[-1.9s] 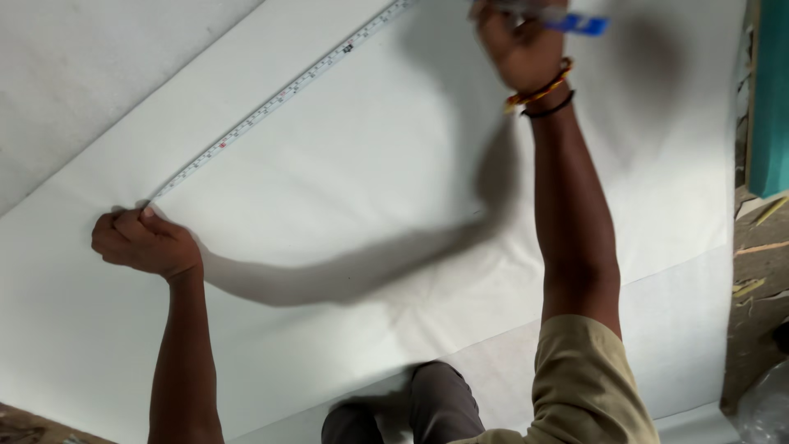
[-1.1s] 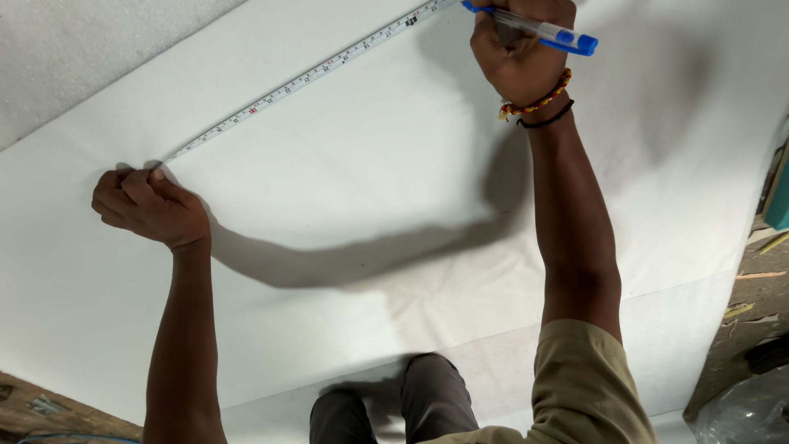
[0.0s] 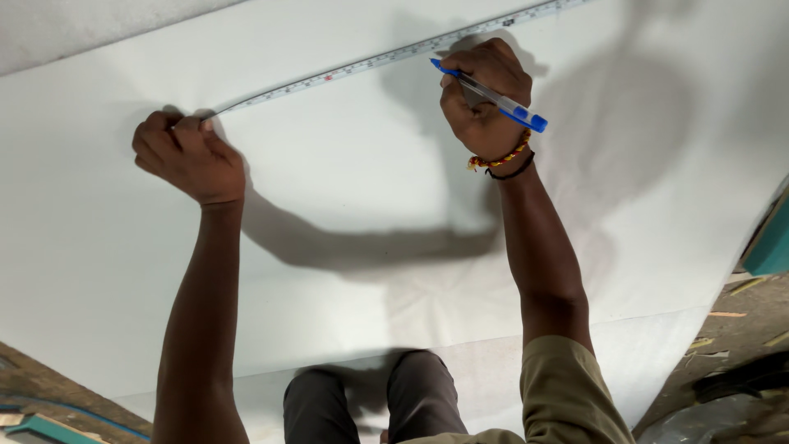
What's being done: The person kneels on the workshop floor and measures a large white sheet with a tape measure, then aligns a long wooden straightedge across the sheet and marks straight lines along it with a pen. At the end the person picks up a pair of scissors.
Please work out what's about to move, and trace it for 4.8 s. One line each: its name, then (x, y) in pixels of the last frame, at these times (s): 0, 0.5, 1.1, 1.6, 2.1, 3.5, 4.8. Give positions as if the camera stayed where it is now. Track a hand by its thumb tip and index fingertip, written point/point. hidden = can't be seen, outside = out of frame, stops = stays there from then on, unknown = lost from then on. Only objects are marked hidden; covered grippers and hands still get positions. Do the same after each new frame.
yellow tape measure: (185, 123) (193, 123) (195, 120) (196, 120) (203, 124) (124, 147) (132, 147)
blue ballpoint pen: (489, 95) (459, 96) (463, 89) (439, 94) (437, 91) (349, 124) (245, 170)
left hand: (193, 124)/(201, 120) (206, 115)/(211, 122) (211, 115)/(216, 115) (215, 110)/(215, 113) (230, 109)/(216, 108) (133, 141)/(141, 145) (141, 140)/(142, 139)
right hand: (453, 78)/(447, 67) (431, 83)/(422, 71) (433, 72)/(425, 63) (430, 56)/(418, 35) (433, 55)/(418, 42) (322, 108)/(312, 99) (226, 158)/(210, 150)

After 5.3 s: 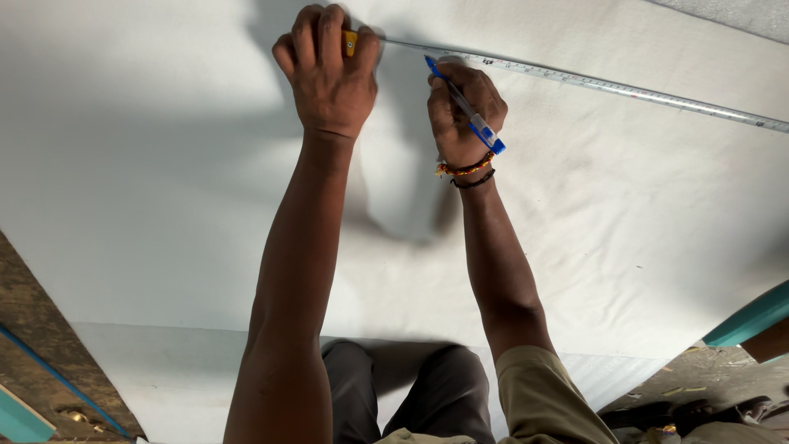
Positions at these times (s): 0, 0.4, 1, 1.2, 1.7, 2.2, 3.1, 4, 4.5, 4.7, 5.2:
yellow tape measure: (349, 43) (350, 45) (350, 45) (353, 43) (231, 14) outside outside outside outside outside outside
blue ballpoint pen: (465, 105) (465, 107) (466, 113) (453, 106) (456, 105) (455, 105) (312, 80) (300, 78) (285, 70) (286, 67) (296, 67)
left hand: (355, 36)/(365, 39) (357, 38)/(368, 42) (343, 41)/(366, 37) (347, 39)/(366, 36) (267, 17)/(248, 5) outside outside outside outside outside outside
right hand: (443, 81)/(443, 66) (443, 83)/(441, 72) (459, 79)/(462, 64) (449, 77)/(452, 56) (463, 82)/(458, 61) (458, 79)/(449, 61) (289, 52)/(281, 36) (285, 44)/(271, 18) (284, 41)/(264, 16) (284, 34)/(265, 12) (293, 40)/(277, 17)

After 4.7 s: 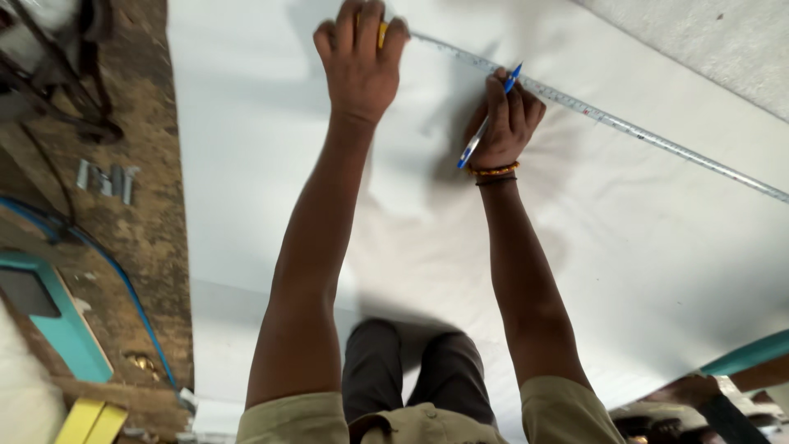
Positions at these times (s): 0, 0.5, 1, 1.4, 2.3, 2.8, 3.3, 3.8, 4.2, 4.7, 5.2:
yellow tape measure: (382, 35) outside (280, 1) (283, 4) (282, 7) (273, 1) (254, 160) (240, 271) (267, 340) (290, 352) (296, 348)
blue ballpoint pen: (489, 116) (498, 117) (502, 119) (394, 83) (394, 82) (404, 242) (400, 248) (441, 359) (519, 438) outside outside
left hand: (399, 27)/(396, 24) outside outside outside outside outside unknown
right hand: (495, 90)/(492, 73) (501, 96)/(497, 78) (506, 96)/(505, 75) (377, 59)/(372, 44) (379, 51)/(375, 41) (398, 218)/(396, 206) (398, 227)/(388, 212) (435, 348)/(431, 338) (521, 432)/(527, 425) outside outside/(557, 441)

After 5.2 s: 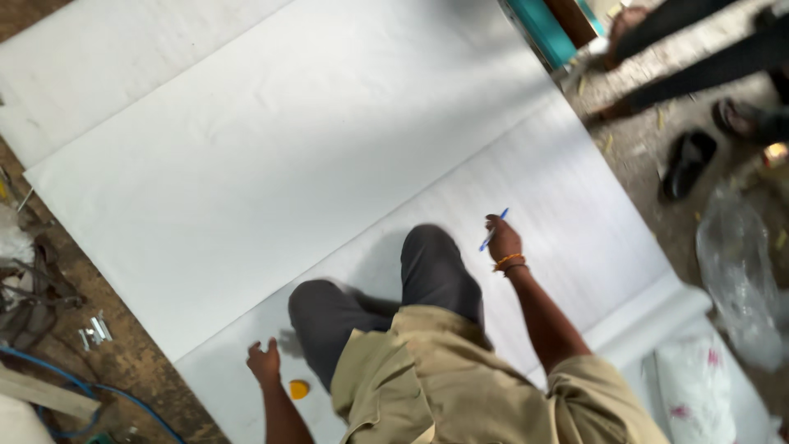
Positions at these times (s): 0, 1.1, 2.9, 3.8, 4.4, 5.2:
blue ballpoint pen: (494, 229) (396, 111) hidden (447, 127) (449, 143) (521, 96)
long wooden straightedge: hidden hidden hidden (441, 99) (446, 108) (520, 111)
left hand: (276, 324)/(253, 331) (253, 25)/outside (275, 36)/(224, 26) (266, 56)/(233, 55) (302, 42)/(266, 17) (379, 130)/(362, 98)
right hand: (489, 223)/(484, 210) (391, 106)/(384, 93) unknown

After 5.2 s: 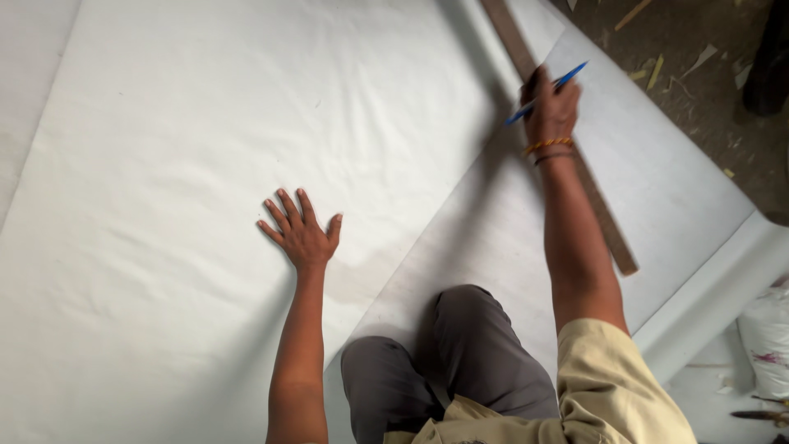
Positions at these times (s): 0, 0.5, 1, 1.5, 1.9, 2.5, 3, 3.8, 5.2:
blue ballpoint pen: (547, 94) (574, 155) (558, 242) (556, 257) (579, 326) (595, 360) (599, 366) (603, 368) hidden
long wooden straightedge: (552, 121) (561, 144) (548, 210) (565, 232) (572, 286) (594, 331) (584, 304) (590, 301) (588, 291)
left hand: (341, 206)/(295, 178) (344, 199)/(294, 170) (365, 259)/(329, 234) (418, 353)/(387, 324) (422, 383)/(390, 356) (433, 434)/(398, 401) (513, 442)/(517, 394) outside outside
right hand: (526, 67)/(539, 38) (550, 118)/(584, 92) (543, 227)/(562, 214) (550, 248)/(555, 241) (571, 332)/(567, 318) (572, 363)/(572, 350) (592, 368)/(584, 354) (587, 368)/(577, 347) (573, 360)/(569, 345)

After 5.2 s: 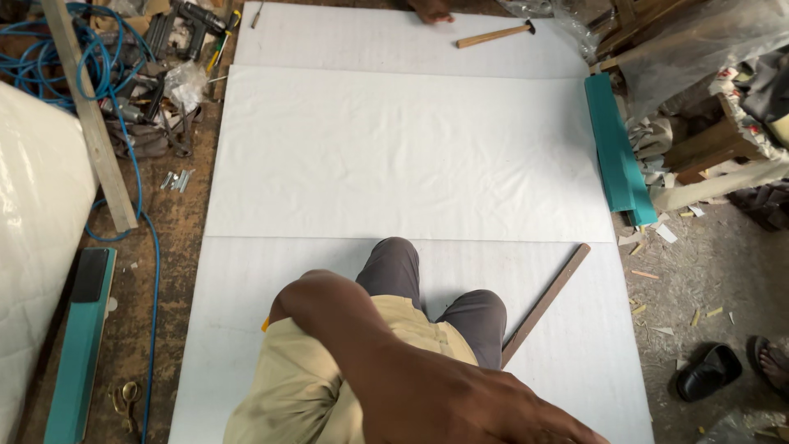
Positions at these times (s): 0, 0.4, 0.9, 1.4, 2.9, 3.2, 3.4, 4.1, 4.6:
left hand: outside outside/(461, 437) outside (450, 309)/(445, 300) (434, 309)/(423, 320) (437, 310)/(423, 321) stops

